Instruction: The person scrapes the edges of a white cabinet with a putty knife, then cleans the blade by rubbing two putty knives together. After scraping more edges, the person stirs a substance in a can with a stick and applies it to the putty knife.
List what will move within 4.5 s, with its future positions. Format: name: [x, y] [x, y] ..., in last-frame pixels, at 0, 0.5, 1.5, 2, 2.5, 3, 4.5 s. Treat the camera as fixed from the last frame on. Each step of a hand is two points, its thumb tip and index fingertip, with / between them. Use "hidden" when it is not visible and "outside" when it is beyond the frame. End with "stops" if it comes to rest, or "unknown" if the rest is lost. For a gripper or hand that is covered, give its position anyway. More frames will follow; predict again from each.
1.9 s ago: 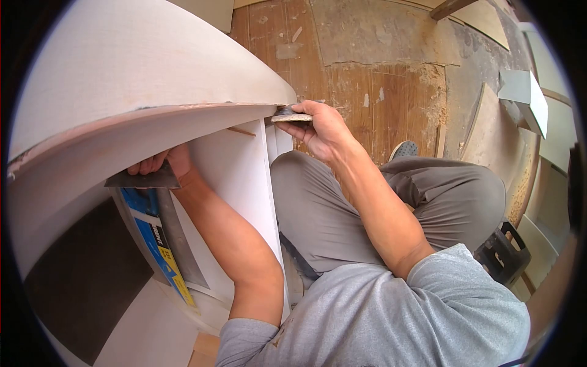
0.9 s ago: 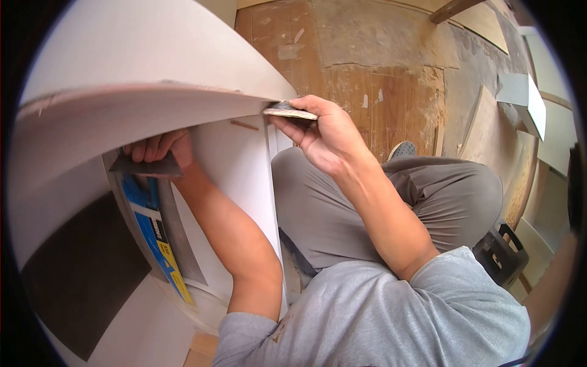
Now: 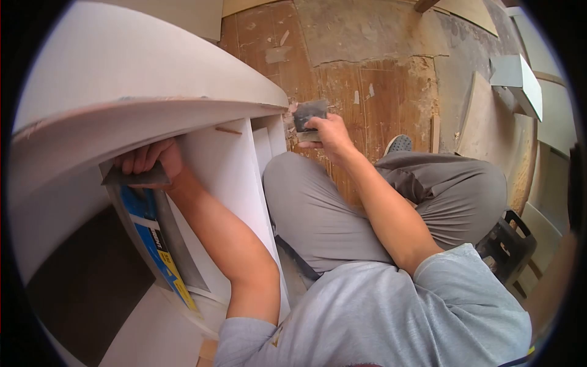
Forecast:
putty knife with pale grip: [310, 119] [300, 120] [296, 95] [320, 88] [300, 122] [294, 122] [291, 119]
left hand: [112, 149]/[120, 168] [115, 137]/[119, 158] [109, 147]/[116, 166] [111, 155]/[116, 166] [110, 148]/[118, 168] [111, 151]/[119, 168] [110, 164]/[114, 165]
right hand: [308, 119]/[304, 118] [296, 121]/[294, 122] [297, 83]/[293, 88] [319, 78]/[315, 82] [303, 115]/[304, 115] [295, 117]/[296, 113] [293, 113]/[292, 111]

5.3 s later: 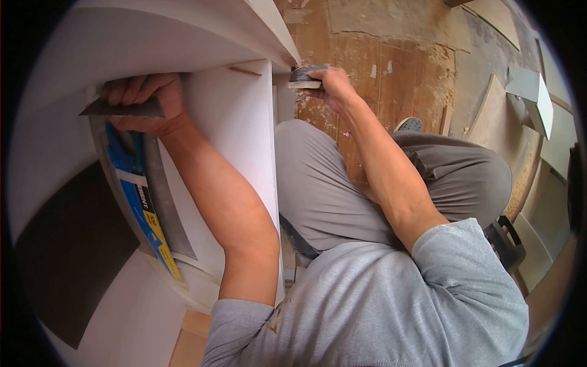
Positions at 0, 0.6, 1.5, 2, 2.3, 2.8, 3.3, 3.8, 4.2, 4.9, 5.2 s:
putty knife with pale grip: [306, 77] [306, 76] [306, 75] [306, 74] [306, 73] [306, 73] [306, 73] [306, 72] [304, 70] [302, 57] [333, 96]
dark metal putty knife: [123, 108] [124, 107] [125, 105] [126, 105] [127, 104] [128, 101] [130, 100] [129, 99] [131, 98] stops
left hand: [98, 96]/[104, 101] [104, 91]/[107, 109] [104, 102]/[102, 102] [106, 106]/[102, 103] [107, 106]/[102, 102] [109, 106]/[102, 101] [111, 108]/[105, 98] [111, 108]/[104, 96] [111, 105]/[105, 95] [113, 102]/[105, 94] [113, 103]/[98, 90]
right hand: [310, 69]/[307, 69] [311, 69]/[308, 71] [313, 66]/[308, 68] [313, 65]/[308, 67] [314, 64]/[308, 66] [315, 63]/[310, 65] [315, 63]/[310, 65] [316, 62]/[309, 63] [318, 58]/[309, 61] [319, 44]/[305, 49] [354, 77]/[333, 79]

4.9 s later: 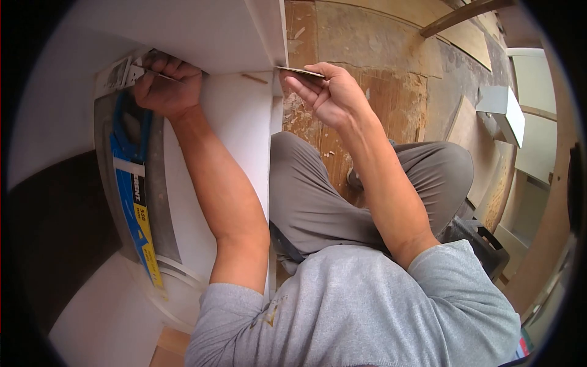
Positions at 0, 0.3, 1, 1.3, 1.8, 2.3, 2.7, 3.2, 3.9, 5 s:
putty knife with pale grip: [300, 72] [325, 95] [324, 99] [324, 97] [309, 70] [306, 60] [332, 54] [368, 35] [455, 8] [329, 111]
dark metal putty knife: [160, 73] [164, 74] [167, 75] [163, 74] [164, 74] [163, 74] [164, 73] [166, 74] [171, 77] [164, 97]
left hand: [144, 78]/[140, 68] [144, 78]/[138, 60] [144, 80]/[142, 59] [145, 76]/[142, 63] [145, 78]/[143, 65] [145, 77]/[141, 65] [145, 78]/[141, 62] [145, 80]/[143, 60] [149, 74]/[148, 59] [161, 84]/[150, 80]
right hand: [314, 62]/[303, 65] [340, 81]/[325, 84] [324, 105]/[317, 95] [336, 87]/[337, 76] [313, 57]/[308, 58] [319, 46]/[314, 48] [345, 45]/[338, 47] [377, 31]/[373, 23] [485, 25]/outside [343, 101]/[329, 98]

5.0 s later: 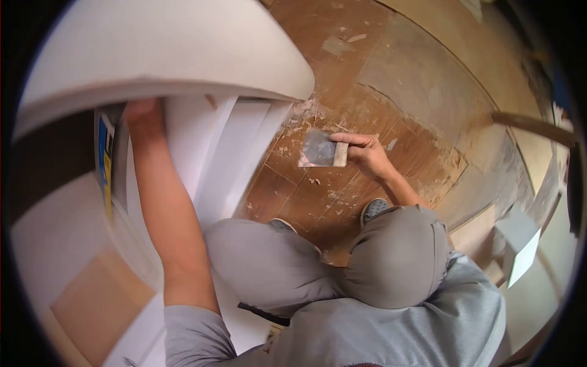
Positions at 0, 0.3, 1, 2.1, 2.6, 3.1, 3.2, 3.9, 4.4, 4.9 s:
putty knife with pale grip: [323, 150] [310, 137] [308, 139] [314, 132] [333, 140] [350, 148] [366, 147] [336, 113] [304, 114] [298, 109]
dark metal putty knife: [124, 86] [126, 88] hidden hidden hidden hidden hidden [127, 76] [119, 102] [95, 112]
left hand: [142, 59]/[130, 53] [98, 79]/[95, 79] [109, 93]/[113, 62] [101, 94]/[101, 72] unknown
right hand: [346, 147]/[332, 134] [326, 148]/[318, 130] [315, 142]/[306, 131] [315, 138]/[319, 128] unknown

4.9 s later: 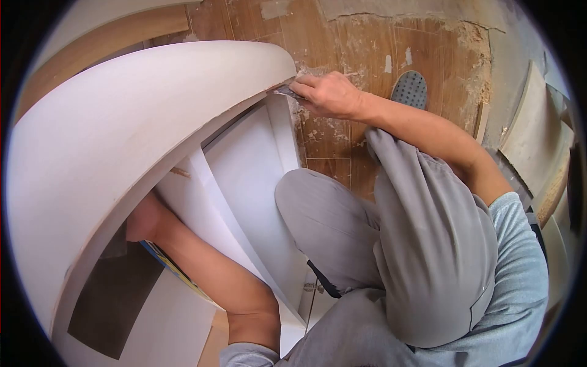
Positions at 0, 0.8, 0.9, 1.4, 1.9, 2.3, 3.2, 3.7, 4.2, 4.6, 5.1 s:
putty knife with pale grip: [289, 92] [286, 89] [285, 89] [287, 89] [294, 90] [283, 92] [291, 96] [287, 88] [299, 100] [297, 92] [309, 93]
dark metal putty knife: [117, 243] [111, 257] [110, 256] [109, 257] [109, 258] [108, 258] [108, 257] [106, 240] [92, 236] [91, 237] [87, 234]
right hand: [302, 97]/[295, 85] [302, 96]/[293, 82] [302, 96]/[293, 81] [305, 96]/[294, 80] [313, 99]/[306, 84] [302, 101]/[292, 86] [311, 103]/[303, 89] [298, 94]/[288, 82] [311, 106]/[304, 94] [307, 98]/[301, 87] [316, 96]/[309, 82]

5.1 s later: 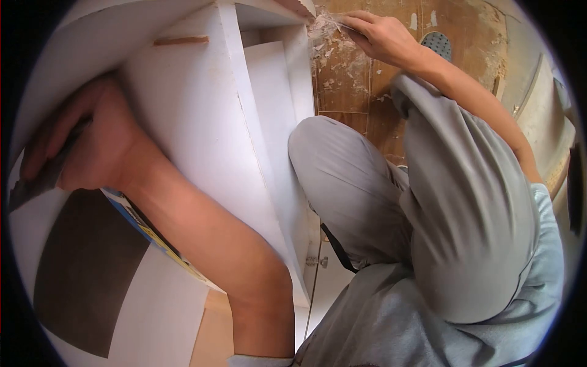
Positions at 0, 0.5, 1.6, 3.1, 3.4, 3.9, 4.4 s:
putty knife with pale grip: [342, 25] [392, 13] [339, 23] [321, 14] stops
dark metal putty knife: [41, 177] [50, 133] [51, 136] hidden hidden hidden hidden
left hand: [22, 154]/[29, 159] [38, 143]/[33, 142] [40, 143]/[35, 148] [63, 155]/[61, 146] [63, 162]/[60, 154] [62, 165]/[58, 160] [60, 168]/[54, 165]
right hand: [349, 29]/[342, 14] [412, 18]/[419, 12] [362, 26]/[353, 15] [344, 23]/[345, 22] [344, 25]/[346, 23] [342, 24]/[342, 24] [338, 21]/[340, 20]

